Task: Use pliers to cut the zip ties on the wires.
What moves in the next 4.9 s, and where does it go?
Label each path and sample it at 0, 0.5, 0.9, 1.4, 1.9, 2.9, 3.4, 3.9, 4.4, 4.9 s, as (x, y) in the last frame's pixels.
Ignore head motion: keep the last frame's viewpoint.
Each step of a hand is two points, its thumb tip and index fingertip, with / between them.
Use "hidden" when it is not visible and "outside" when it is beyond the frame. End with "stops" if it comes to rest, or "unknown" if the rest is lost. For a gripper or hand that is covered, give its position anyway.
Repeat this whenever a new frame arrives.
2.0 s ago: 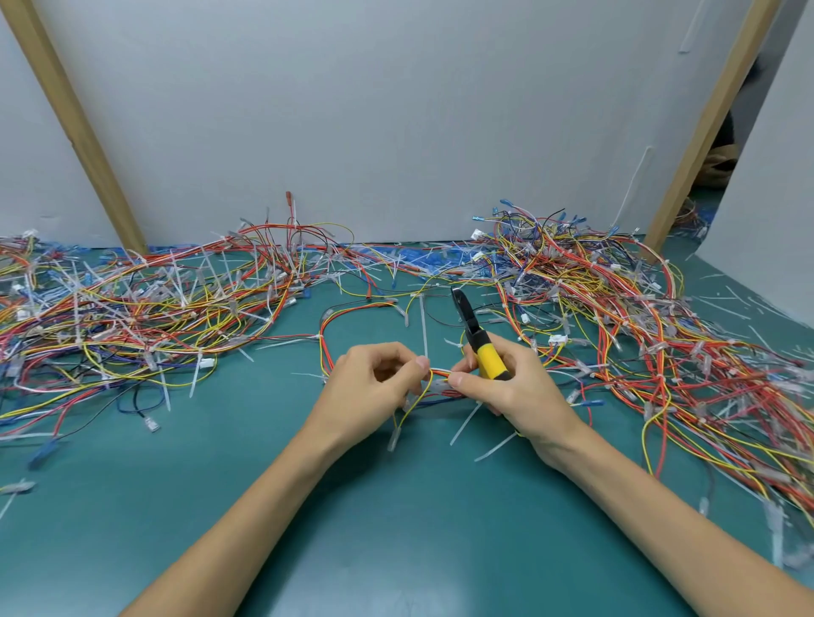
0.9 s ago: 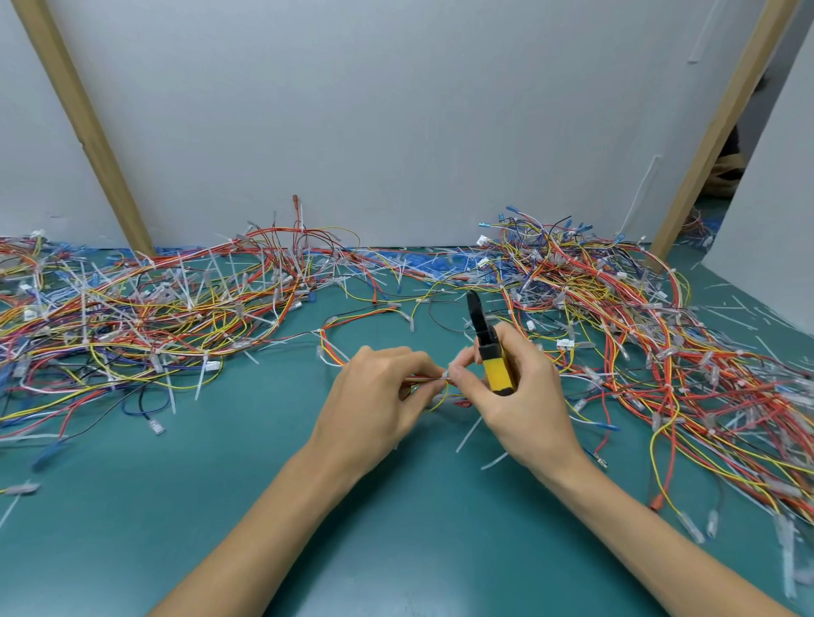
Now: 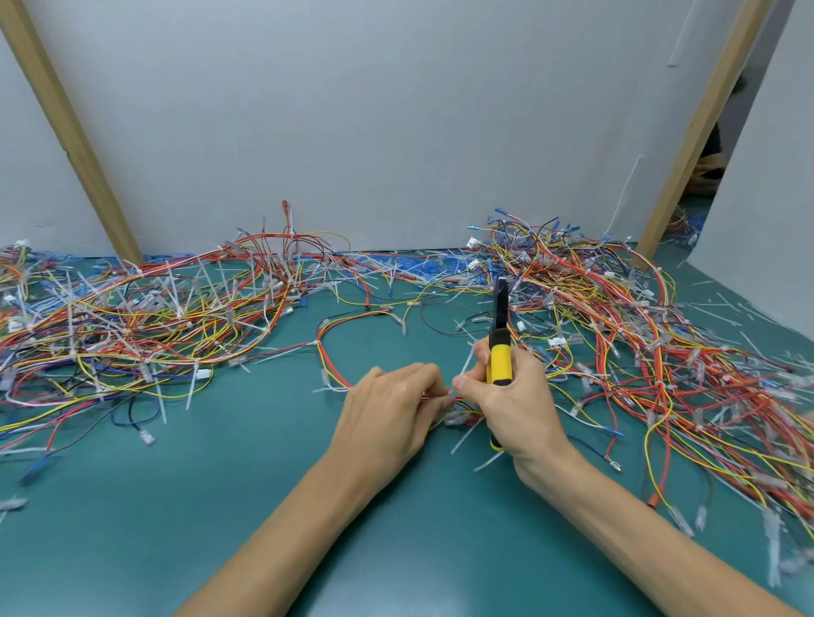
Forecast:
yellow and black cutting pliers: (500, 349) (513, 339) (486, 367) (479, 369) (471, 375) (473, 387) (474, 388) (471, 360) (494, 344) (533, 318)
red and yellow wire harness: (452, 397) (442, 375) (418, 364) (418, 369) (413, 371) (421, 384) (421, 385) (426, 374) (452, 364) (460, 324)
left hand: (455, 393)/(438, 398) (424, 374)/(428, 384) (404, 363)/(409, 366) (411, 365)/(411, 369) (404, 367)/(406, 371) (409, 378)/(411, 381) (407, 378)/(409, 384) (412, 371)/(413, 373) (446, 359)/(437, 309) (341, 356)/(370, 312)
right hand: (455, 379)/(468, 365) (476, 358)/(496, 355) (494, 391)/(490, 353) (487, 391)/(489, 358) (450, 392)/(490, 382) (457, 390)/(509, 408) (454, 388)/(507, 412) (443, 377)/(493, 385) (455, 357)/(479, 371) (493, 323)/(508, 345)

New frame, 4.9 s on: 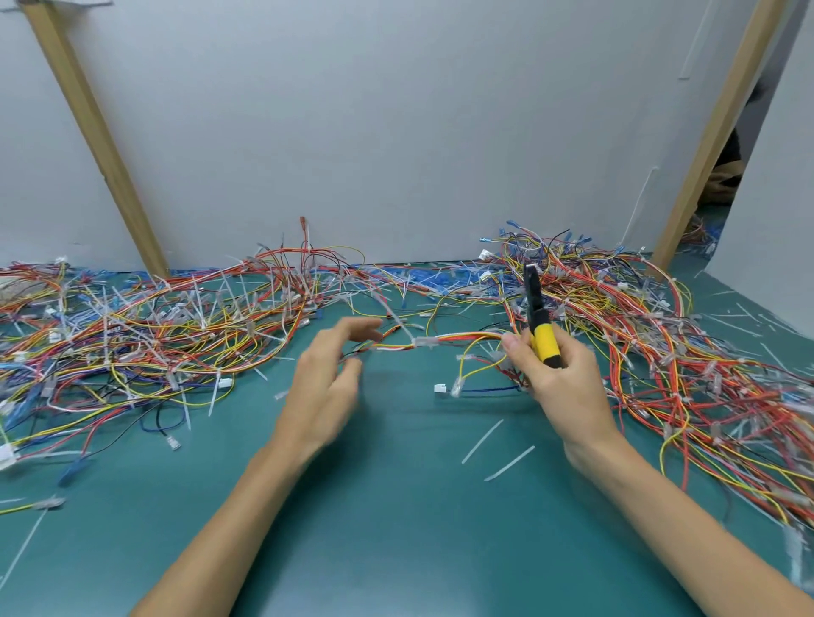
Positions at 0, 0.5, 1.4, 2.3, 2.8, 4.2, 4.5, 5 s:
yellow and black cutting pliers: (542, 329) (572, 320) (538, 335) (524, 343) (512, 357) (477, 354) (434, 346) (428, 361)
red and yellow wire harness: (471, 336) (473, 325) (457, 318) (454, 342) (449, 356) (420, 361) (415, 363) (413, 372)
left hand: (355, 366)/(383, 324) (367, 347)/(371, 339) (364, 335)/(376, 340) (394, 338)/(392, 316) (401, 347)/(398, 342) (365, 345)/(375, 369) (364, 348)/(369, 366) (362, 349)/(367, 366)
right hand: (502, 335)/(518, 356) (529, 320)/(533, 334) (503, 338)/(513, 357) (491, 349)/(512, 374) (479, 364)/(511, 385) (487, 369)/(483, 349) (453, 357)/(442, 340) (444, 375)/(440, 363)

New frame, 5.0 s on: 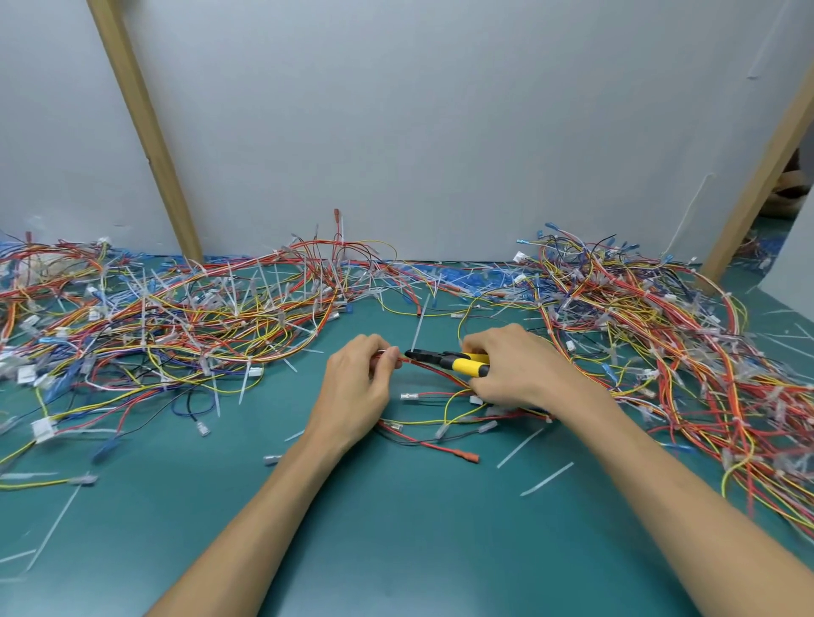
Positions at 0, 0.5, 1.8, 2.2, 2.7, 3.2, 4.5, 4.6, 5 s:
yellow and black cutting pliers: (459, 364) (458, 366) (458, 367) (459, 365) (455, 359) (509, 324) (510, 402) (510, 426) (555, 414)
red and yellow wire harness: (445, 374) (429, 370) (428, 370) (429, 369) (438, 363) (466, 311) (451, 342) (459, 356) (462, 405)
left hand: (393, 347)/(398, 364) (391, 346)/(401, 363) (393, 346)/(401, 365) (393, 346)/(402, 366) (394, 340)/(403, 354) (359, 341)/(365, 308) (347, 328)/(378, 293) (361, 324)/(390, 300) (397, 327)/(391, 331)
right hand: (476, 379)/(472, 367) (436, 375)/(488, 383) (433, 367)/(480, 380) (435, 364)/(482, 382) (442, 377)/(459, 381) (476, 333)/(488, 344) (475, 426)/(489, 434) (491, 437)/(507, 440) (514, 425)/(530, 415)

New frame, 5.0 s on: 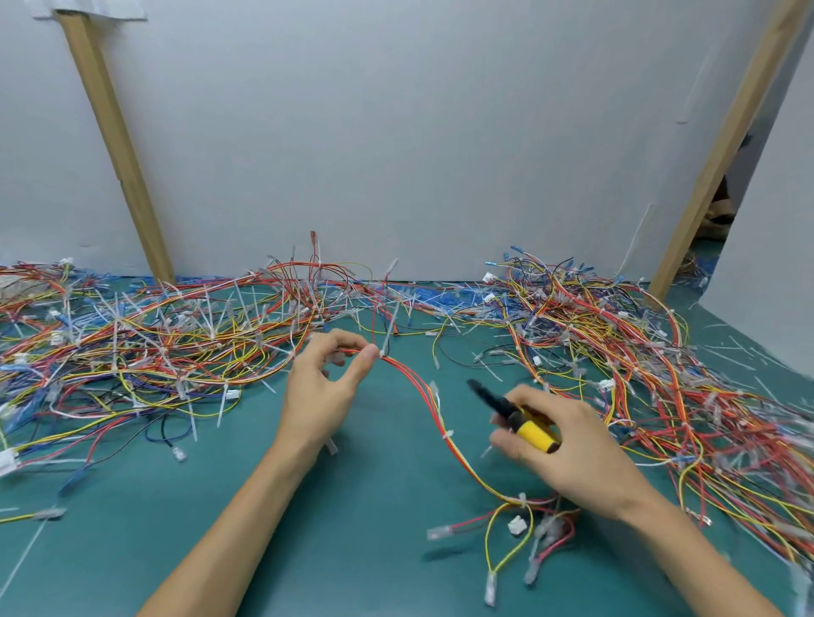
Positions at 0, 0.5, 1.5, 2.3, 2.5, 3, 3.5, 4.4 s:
yellow and black cutting pliers: (524, 425) (472, 369) (478, 385) (480, 388) (482, 386) (482, 385) (495, 369) (471, 395)
red and yellow wire harness: (439, 420) (455, 450) (466, 469) (469, 471) (470, 469) (476, 472) (468, 449) (467, 464)
left hand: (376, 346)/(371, 351) (418, 380)/(414, 379) (428, 386)/(434, 379) (417, 386)/(421, 391) (417, 380)/(415, 405) (412, 374)/(401, 412) (394, 363)/(390, 392) (410, 382)/(391, 388)
right hand: (488, 437)/(501, 427) (427, 380)/(447, 374) (430, 399)/(458, 386) (429, 403)/(456, 391) (436, 398)/(459, 389) (435, 394)/(456, 387) (467, 355)/(475, 355) (472, 409)/(485, 392)

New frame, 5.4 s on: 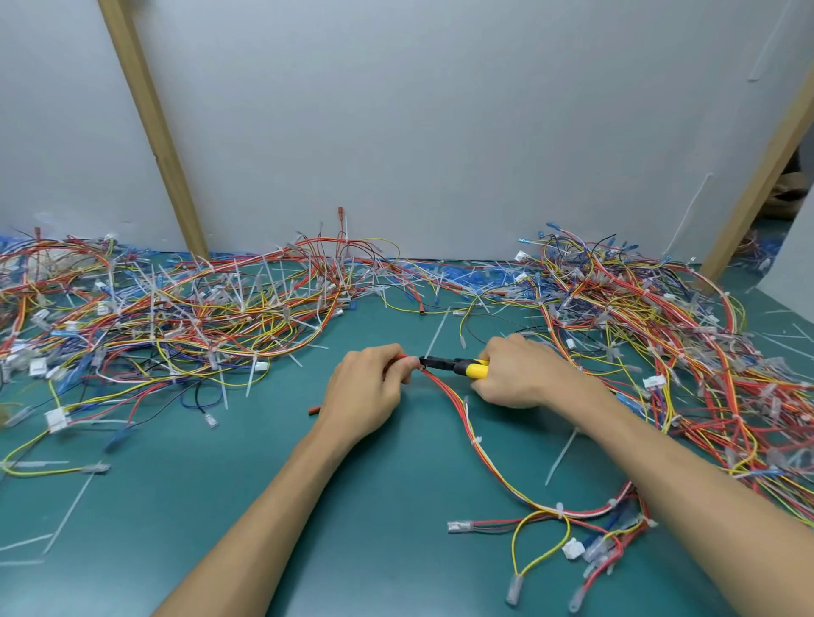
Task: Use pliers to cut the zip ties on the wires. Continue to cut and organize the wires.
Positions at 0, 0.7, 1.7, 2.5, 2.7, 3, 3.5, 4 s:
yellow and black cutting pliers: (468, 369) (466, 371) (475, 380) (521, 394) stops
red and yellow wire harness: (476, 441) (474, 440) (454, 426) (453, 413) (474, 419) (502, 427) (479, 378) (424, 315)
left hand: (412, 355)/(402, 382) (408, 353)/(399, 381) (386, 355)/(376, 379) (327, 324)/(327, 322) (317, 335)/(335, 309) (518, 431)/(516, 413) (478, 379)/(477, 383) (417, 315)/(429, 337)
right hand: (479, 381)/(492, 380) (475, 385)/(490, 381) (449, 392)/(482, 359) (579, 334)/(566, 344) (632, 332)/(616, 343) (615, 346)/(603, 357) (645, 331)/(621, 342) (612, 344)/(592, 354)

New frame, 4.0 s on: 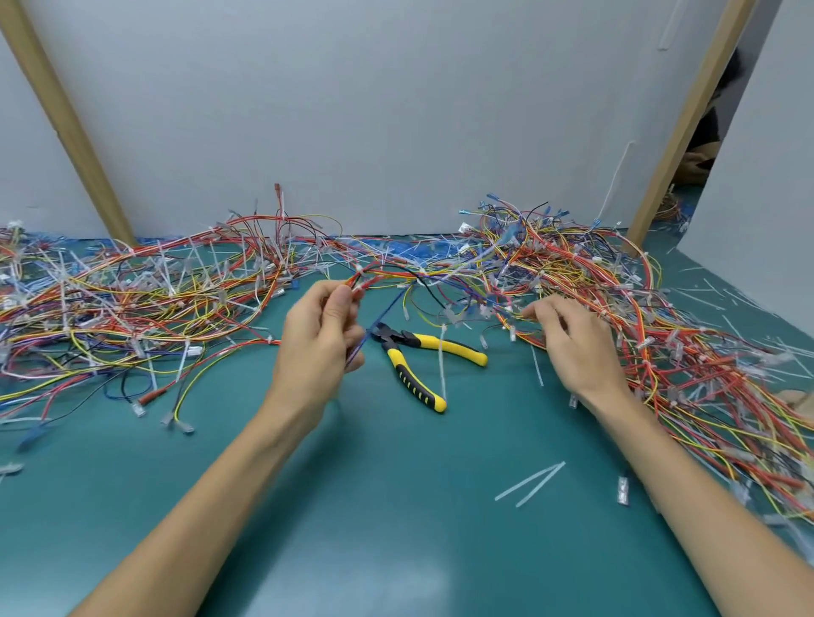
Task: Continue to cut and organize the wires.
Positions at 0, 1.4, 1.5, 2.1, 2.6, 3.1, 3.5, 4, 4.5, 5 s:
red and yellow wire harness: (357, 286) (377, 291) (379, 295) (451, 391) (417, 351) (407, 333) (429, 367) (370, 339) (378, 339) (359, 325)
left hand: (346, 286)/(359, 306) (383, 302)/(385, 292) (384, 315)/(378, 291) (452, 338)/(448, 376) (433, 332)/(436, 341) (428, 330)/(400, 336) (435, 374)/(450, 364) (370, 305)/(378, 314) (374, 294)/(375, 314) (347, 279)/(346, 304)
right hand: (539, 304)/(522, 315) (506, 296)/(492, 308) (510, 293)/(500, 308) (498, 296)/(500, 311) (495, 302)/(477, 309) (500, 299)/(503, 327) (453, 339)/(451, 350) (421, 394)/(430, 397) (492, 302)/(443, 320) (552, 290)/(498, 300)

